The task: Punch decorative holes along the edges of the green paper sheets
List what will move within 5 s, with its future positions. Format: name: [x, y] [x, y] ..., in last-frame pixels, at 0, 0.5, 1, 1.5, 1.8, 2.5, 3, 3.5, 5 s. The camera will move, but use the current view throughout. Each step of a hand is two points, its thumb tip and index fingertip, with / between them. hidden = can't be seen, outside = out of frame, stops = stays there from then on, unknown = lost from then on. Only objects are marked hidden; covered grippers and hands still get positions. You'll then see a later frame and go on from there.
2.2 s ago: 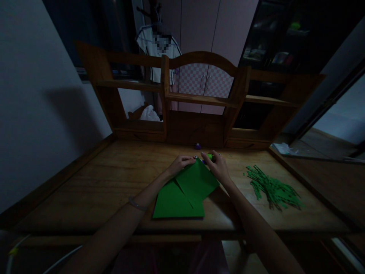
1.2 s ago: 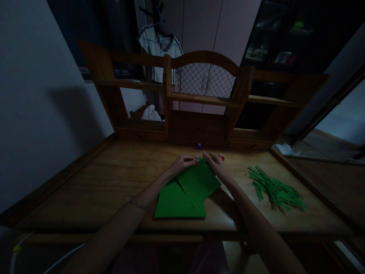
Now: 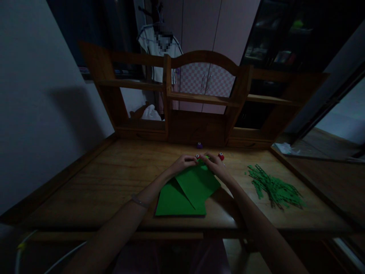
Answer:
green paper sheet: [198, 183] [196, 183] [196, 176] [194, 175] [193, 176] [191, 179] [192, 180] [193, 182] [193, 167]
left hand: [199, 164]/[198, 165] [200, 165]/[199, 165] [199, 162]/[201, 155] [198, 159]/[203, 151] [197, 158]/[201, 144] [197, 161]/[203, 146] [197, 162]/[202, 146] [198, 162]/[202, 145] [195, 156]/[192, 159]

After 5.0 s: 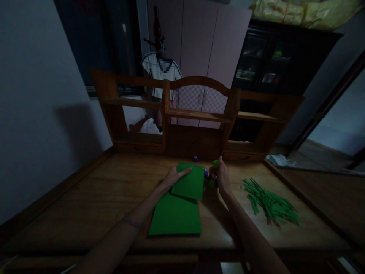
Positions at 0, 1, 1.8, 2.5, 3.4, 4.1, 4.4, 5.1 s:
lime green craft punch: hidden [212, 165] [215, 163] [210, 165] [209, 166] [207, 166] [207, 166] [203, 168]

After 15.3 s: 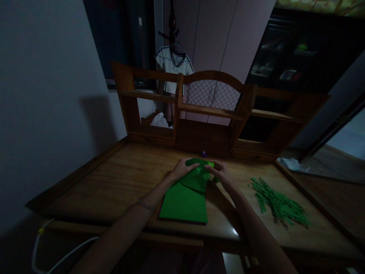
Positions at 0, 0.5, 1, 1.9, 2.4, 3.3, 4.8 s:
green paper sheet: [195, 175] [195, 176] [194, 176] [194, 174] [194, 173] [192, 167] [195, 171]
lime green craft punch: [210, 164] [211, 165] [211, 165] [224, 160] [222, 160] [223, 160] [213, 163]
left hand: [199, 165]/[199, 164] [200, 165]/[200, 165] [200, 165]/[200, 166] [198, 163]/[197, 164] [198, 163]/[197, 163] [194, 157]/[193, 158] [198, 162]/[196, 162]
right hand: [207, 166]/[207, 164] [208, 167]/[208, 166] [207, 166]/[208, 168] [230, 155]/[221, 159] [228, 155]/[218, 160] [229, 155]/[217, 162] [211, 162]/[210, 164]

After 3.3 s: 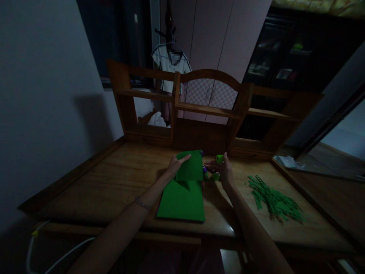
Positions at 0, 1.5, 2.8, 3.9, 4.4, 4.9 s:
lime green craft punch: [220, 158] [210, 162] [207, 163] stops
left hand: [191, 156]/[190, 157] [195, 161]/[193, 161] stops
right hand: [226, 154]/[214, 161] [208, 161]/[208, 163] [203, 165]/[204, 164] stops

